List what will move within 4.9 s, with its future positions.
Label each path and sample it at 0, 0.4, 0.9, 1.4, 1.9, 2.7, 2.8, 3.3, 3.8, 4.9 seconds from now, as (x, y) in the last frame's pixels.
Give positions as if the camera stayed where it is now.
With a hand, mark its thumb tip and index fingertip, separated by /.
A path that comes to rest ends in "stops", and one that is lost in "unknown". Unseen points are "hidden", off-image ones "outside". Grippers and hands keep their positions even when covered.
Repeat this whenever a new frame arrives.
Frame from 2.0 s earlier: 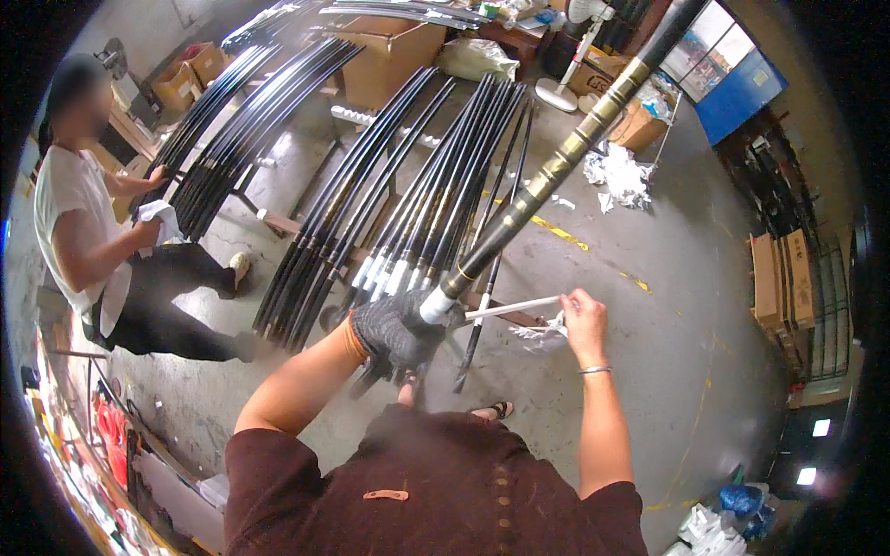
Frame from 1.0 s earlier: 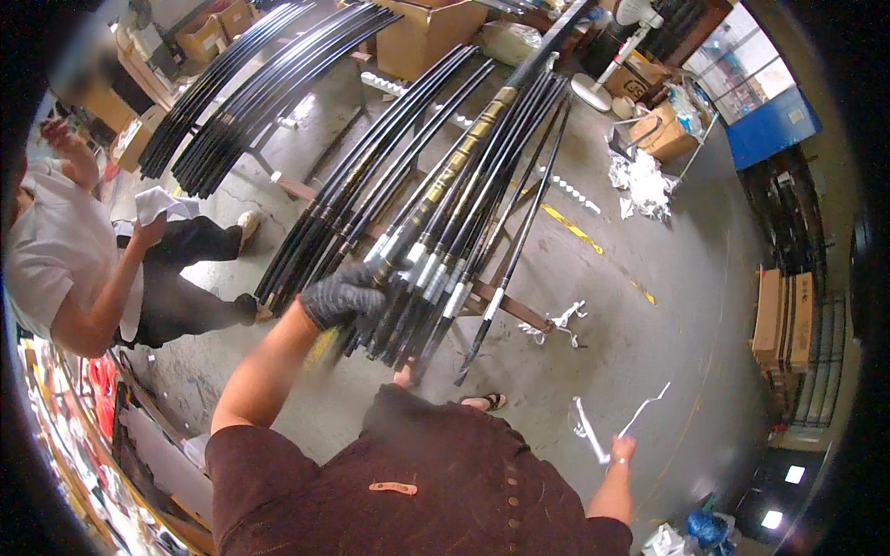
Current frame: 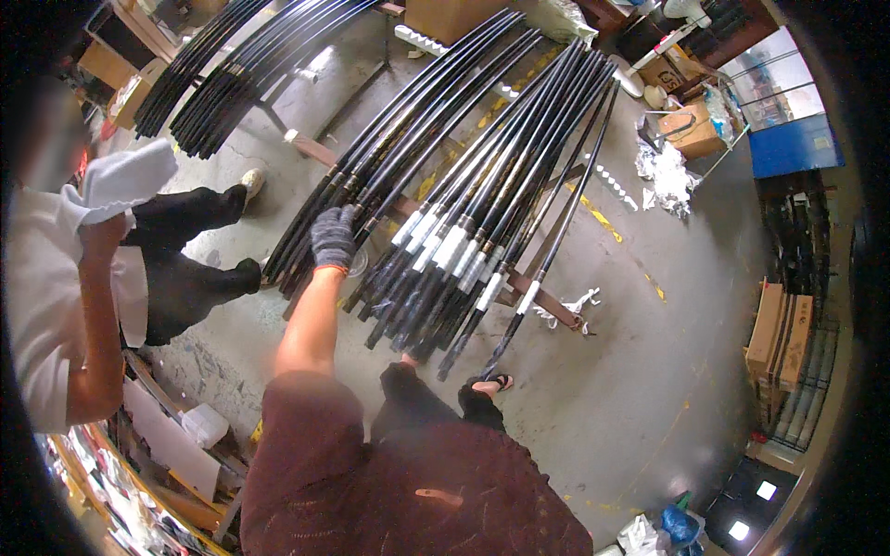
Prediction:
black fishing rod with gold lettering: (459, 157) (452, 161) (493, 159) (625, 120) (636, 131) (628, 131) (636, 138) (669, 153) (661, 177) (699, 178)
bunch of white and clear wrapping strips: (573, 477) (570, 486) (578, 428) (554, 414) (541, 412) (558, 421) (559, 414) (582, 383) (597, 388) (629, 384)
left hand: (345, 214)/(347, 214) (376, 279)/(366, 265) (431, 289)/(446, 280) (605, 306)/(624, 296) (614, 335)/(636, 300) (603, 340)/(606, 294) (596, 353)/(603, 303) (579, 389)/(590, 339) (573, 399)/(583, 344) (581, 360)/(589, 291)
right hand: (588, 511)/(581, 516) (604, 497)/(596, 502) (603, 407)/(602, 406) (564, 397)/(551, 365) (555, 383)/(549, 376) (548, 382)/(559, 385) (555, 379)/(565, 380) (591, 350)/(599, 361) (625, 369)/(627, 380) (645, 358)/(655, 338)

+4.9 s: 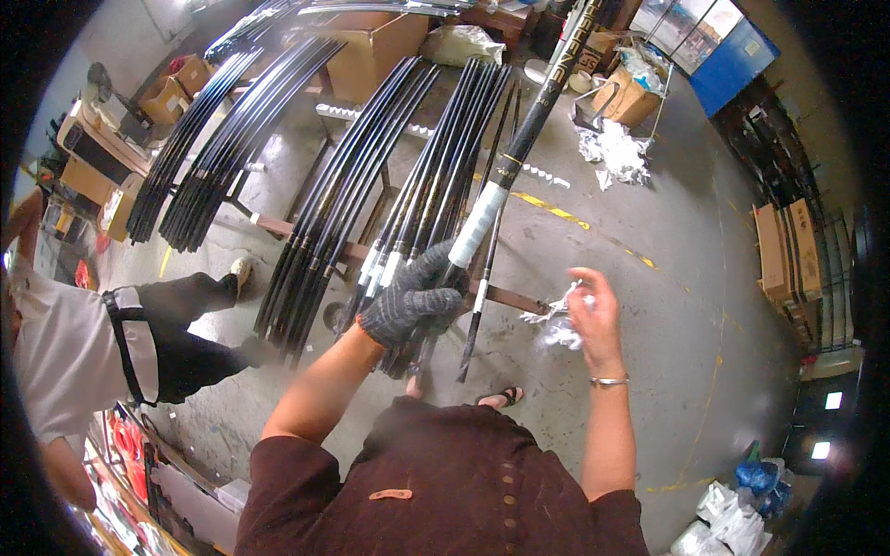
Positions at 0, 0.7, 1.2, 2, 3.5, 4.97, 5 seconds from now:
black fishing rod with gold lettering: (535, 118) (549, 133) (542, 131) (510, 141) (360, 173) (359, 186) (359, 186)
black fishing rod with gold lettering: hidden hidden hidden hidden (408, 177) (391, 201) (392, 201)
bunch of white and clear wrapping strips: (562, 328) (511, 291) (493, 303) (491, 293) (579, 444) (587, 470) (586, 467)
left hand: (457, 298)/(465, 248) (474, 297)/(479, 238) (477, 295)/(484, 254) (444, 335)/(471, 297) (325, 276)/(314, 254) (342, 310)/(335, 302) (340, 310)/(333, 301)
right hand: (567, 297)/(571, 276) (493, 284)/(489, 285) (487, 272)/(487, 269) (474, 292)/(485, 294) (600, 483)/(610, 485) (610, 471)/(615, 473) (609, 471)/(613, 473)

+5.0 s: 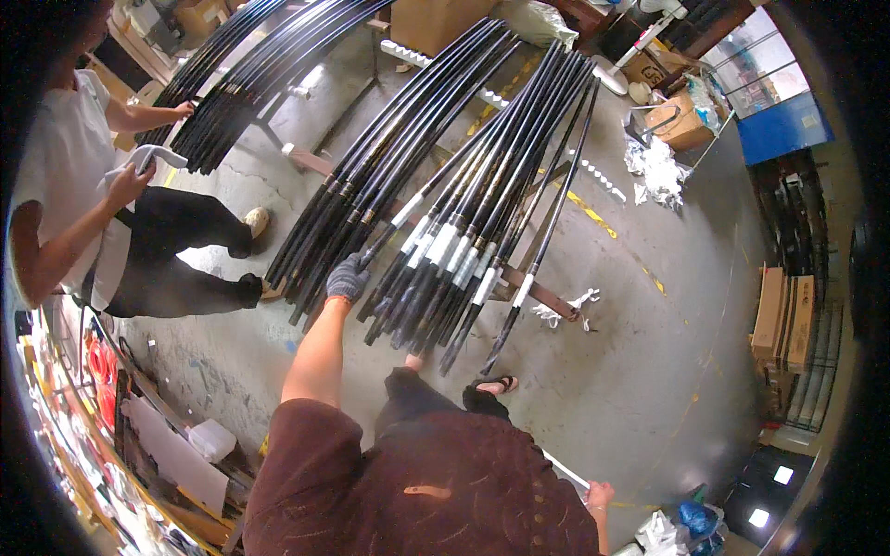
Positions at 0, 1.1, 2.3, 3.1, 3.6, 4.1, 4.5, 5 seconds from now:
black fishing rod with gold lettering: (452, 165) (541, 103) (651, 126) (670, 140) (693, 169) (714, 190) (720, 214) (725, 221)
bunch of white and clear wrapping strips: (570, 475) (590, 409) (620, 366) (610, 365) (604, 366) (628, 393) (670, 355) (681, 354)
left hand: (368, 271)/(361, 259) (501, 272)/(511, 253) (655, 321)/(652, 294) (660, 350)/(658, 308) (664, 345)/(670, 299) (650, 316)/(648, 291) (660, 345)/(665, 305) (653, 338)/(672, 296)
right hand: (590, 484)/(594, 487) (621, 400)/(635, 391) (639, 353)/(642, 354) (638, 348)/(635, 353) (641, 353)/(640, 361) (658, 374)/(657, 385) (676, 338)/(676, 330) (680, 341)/(680, 342)

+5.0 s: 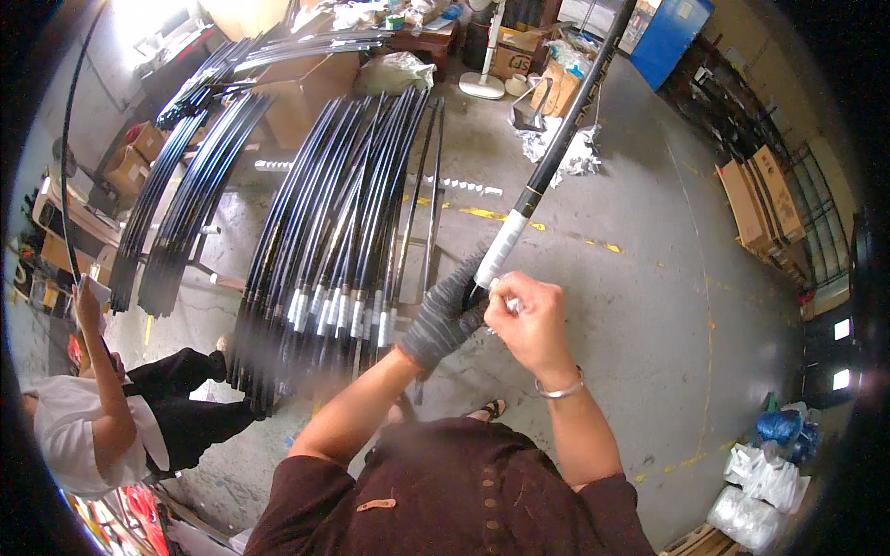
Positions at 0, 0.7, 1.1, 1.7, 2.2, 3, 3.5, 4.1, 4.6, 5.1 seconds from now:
black fishing rod with gold lettering: (556, 150) (546, 148) (541, 142) (490, 160) (505, 195) (362, 209) (289, 227) (281, 246) (280, 244) hidden
bunch of white and clear wrapping strips: (510, 306) (506, 311) (514, 324) (484, 321) (525, 345) (608, 426) (583, 472) (602, 496) (569, 472) (575, 503)
left hand: (489, 304)/(484, 256) (490, 319)/(482, 267) (495, 323)/(496, 281) (424, 356)/(448, 322) (405, 386)/(437, 342) (326, 352)/(333, 324) (268, 330)/(263, 307) (273, 338)/(267, 328) (317, 344)/(291, 329) (315, 347)/(299, 323)
right hand: (498, 294)/(501, 294) (493, 301)/(495, 298) (510, 316)/(517, 310) (487, 305)/(500, 305) (548, 325)/(558, 323) (635, 407)/(643, 404) (614, 490)/(618, 493) (624, 489)/(628, 490) (602, 470)/(606, 469) (586, 504)/(594, 497)

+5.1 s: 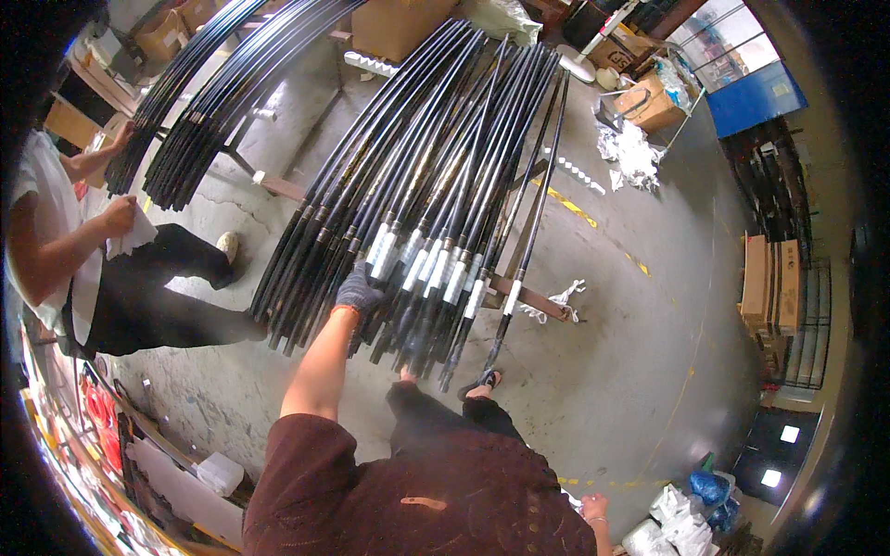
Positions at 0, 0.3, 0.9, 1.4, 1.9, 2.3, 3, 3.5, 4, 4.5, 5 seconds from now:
black fishing rod with gold lettering: (476, 160) (476, 160) (458, 162) (512, 184) (545, 208) (541, 199) (551, 220) (551, 220) (561, 228) (554, 210) (700, 281)
bunch of white and clear wrapping strips: (572, 498) (565, 503) (554, 496) (554, 498) (558, 492) (561, 488) (562, 463) (560, 439) (522, 366) (510, 355) (518, 360)
left hand: (378, 294)/(361, 260) (376, 297)/(365, 270) (401, 300)/(388, 284) (433, 319)/(427, 300) (468, 336)/(458, 314) (485, 330)/(468, 307) (489, 333)/(485, 307) (499, 340)/(506, 318) (466, 345)/(473, 316) (363, 310)/(352, 294) (357, 324)/(343, 315)
right hand: (582, 501)/(587, 495) (574, 501)/(577, 500) (561, 493)/(564, 493) (560, 498)/(563, 496) (556, 499)/(560, 497) (567, 483)/(567, 484) (580, 455)/(582, 455) (585, 429)/(589, 429) (511, 336)/(519, 334) (504, 331)/(505, 330) (521, 341)/(521, 342)

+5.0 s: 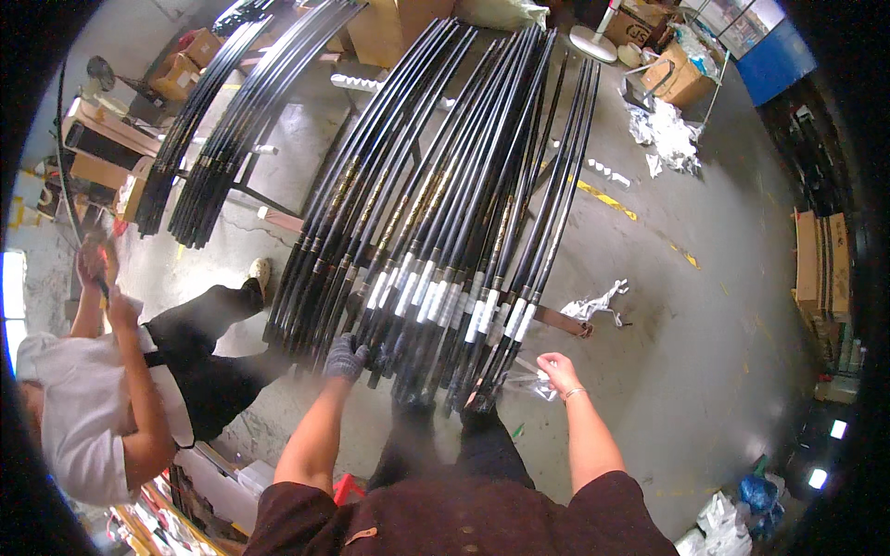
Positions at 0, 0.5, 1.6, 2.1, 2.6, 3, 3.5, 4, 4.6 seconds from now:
black fishing rod with gold lettering: (421, 188) (448, 168) (622, 79) (596, 81) (624, 85) (611, 81) (625, 88) (616, 86) (589, 83)
bunch of white and clear wrapping strips: (535, 381) (586, 403) (553, 510) (595, 513) (591, 489) (587, 502) (593, 495) (584, 500) (584, 521)
left hand: (364, 347)/(351, 338) (411, 384)/(409, 370) (661, 450)/(691, 405) (663, 438)/(672, 384) (665, 423)/(669, 376) (667, 418)/(665, 370) (666, 418)/(665, 370) (662, 418)/(662, 374) (662, 429)/(661, 380)
right hand: (538, 360)/(540, 360) (605, 409)/(601, 408) (573, 495)/(573, 480) (606, 502)/(610, 493) (606, 469)/(612, 470) (617, 478)/(623, 472) (608, 470)/(615, 471) (604, 468)/(608, 459) (603, 505)/(611, 499)

